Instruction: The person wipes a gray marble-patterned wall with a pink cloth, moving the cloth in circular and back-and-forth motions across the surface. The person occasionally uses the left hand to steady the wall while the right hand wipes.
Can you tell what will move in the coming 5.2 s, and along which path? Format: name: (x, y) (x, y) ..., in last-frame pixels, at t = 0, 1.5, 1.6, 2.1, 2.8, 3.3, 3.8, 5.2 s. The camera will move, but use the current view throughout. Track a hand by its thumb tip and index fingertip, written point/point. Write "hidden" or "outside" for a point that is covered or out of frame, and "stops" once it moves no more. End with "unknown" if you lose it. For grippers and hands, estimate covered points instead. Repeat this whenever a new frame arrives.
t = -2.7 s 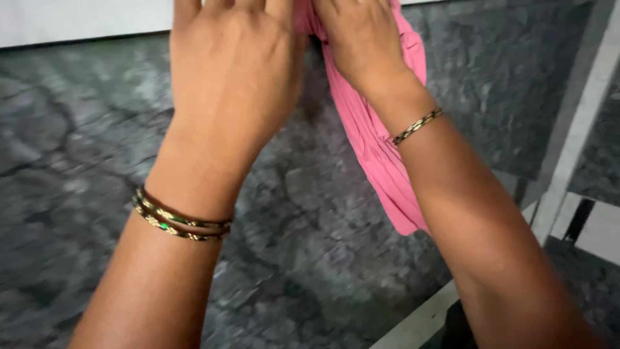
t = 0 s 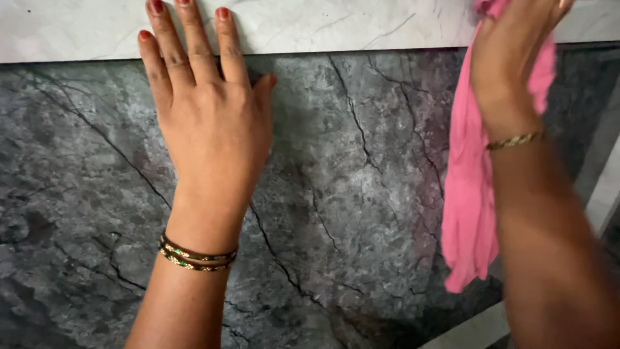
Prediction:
pink cloth: (480, 141) (427, 168) (417, 169) (272, 205) outside outside outside hidden
left hand: (270, 76)/(221, 11) (285, 156)/(243, 107) (284, 159)/(241, 111) (229, 201)/(200, 177) outside outside outside outside
right hand: (492, 33)/outside (452, 73)/(474, 35) (440, 68)/(461, 25) (251, 82)/(220, 29) outside outside outside unknown

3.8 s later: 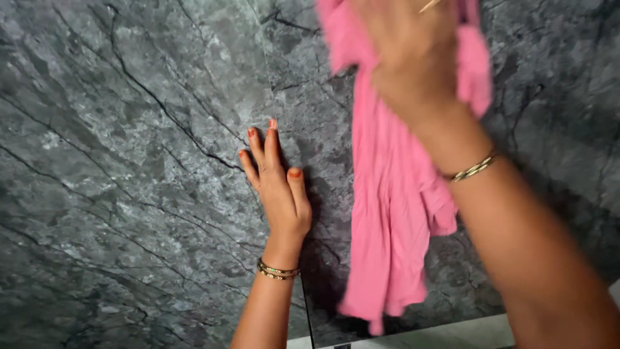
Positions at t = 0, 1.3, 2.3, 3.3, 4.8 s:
pink cloth: (399, 150) hidden (448, 136) (588, 114) (370, 255)
left hand: (296, 164)/(269, 129) (329, 167)/(293, 133) (321, 165)/(291, 133) outside (314, 265)/(283, 254)

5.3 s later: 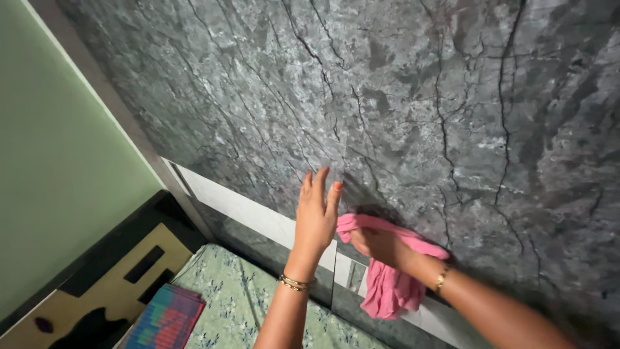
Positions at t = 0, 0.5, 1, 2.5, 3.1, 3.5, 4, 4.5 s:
pink cloth: (392, 264) (454, 187) (442, 234) (366, 251) (362, 249) (354, 270) (379, 257) (376, 250)
left hand: (339, 184)/(325, 167) (358, 199)/(346, 179) (355, 210)/(341, 188) (315, 237)/(300, 223) (293, 233)/(284, 216) (291, 249)/(281, 234) (388, 230)/(348, 197) (417, 227)/(355, 192)
right hand: (366, 235)/(356, 227) (454, 156)/(446, 133) (433, 208)/(416, 191) (356, 235)/(338, 223) (356, 232)/(338, 216) (357, 259)/(342, 248) (372, 234)/(363, 204) (385, 221)/(358, 207)

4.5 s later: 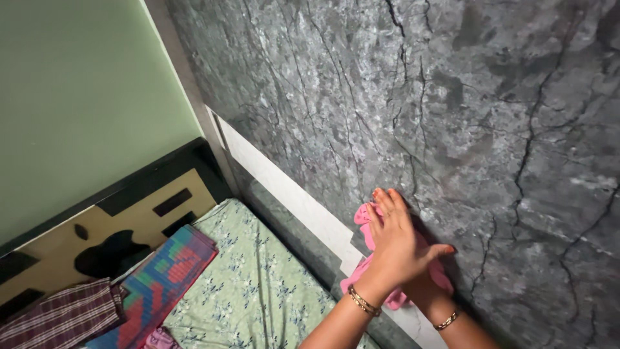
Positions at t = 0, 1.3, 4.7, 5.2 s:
pink cloth: (395, 260) (390, 273) hidden outside
left hand: (451, 251)/(389, 192) (399, 225)/(369, 179) outside/(586, 216) outside/(568, 204)
right hand: (416, 232)/(389, 209) (382, 255)/(379, 245) unknown

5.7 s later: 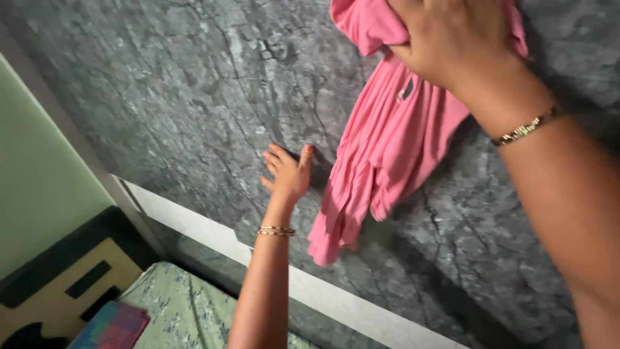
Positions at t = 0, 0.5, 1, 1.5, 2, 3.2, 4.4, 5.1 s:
pink cloth: (410, 177) (503, 145) (579, 135) outside outside (455, 254) (360, 298) (332, 278)
left hand: (309, 148)/(269, 146) (332, 158)/(292, 144) (470, 129)/(403, 96) (460, 134)/(397, 101) (584, 159)/(513, 106) (450, 205)/(405, 172) (336, 308)/(304, 299) (309, 311)/(285, 299)

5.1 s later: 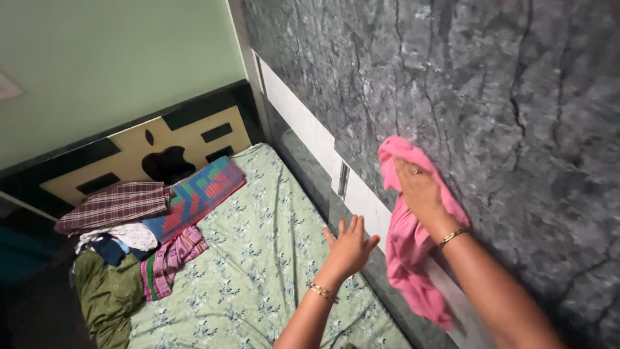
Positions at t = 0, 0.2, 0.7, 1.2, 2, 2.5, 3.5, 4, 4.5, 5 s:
pink cloth: (415, 223) (394, 229) (365, 237) (350, 233) (341, 230) (444, 90) (467, 17) (428, 128) (412, 165) (409, 99)
left hand: (378, 238)/(359, 216) (353, 243)/(341, 225) (356, 253)/(341, 227) (345, 224)/(338, 219) (337, 208)/(336, 189) (446, 81)/(442, 42) outside (447, 107)/(432, 76) (421, 140)/(402, 117) (426, 33)/(403, 10)
right hand: (408, 184)/(401, 157) (393, 214)/(384, 189) (376, 222)/(376, 214) (393, 214)/(407, 203) (360, 219)/(373, 200) (514, 208)/(554, 188) (512, 212)/(536, 195) (510, 204)/(531, 188) (475, 99)/(485, 58) (474, 97)/(482, 49)

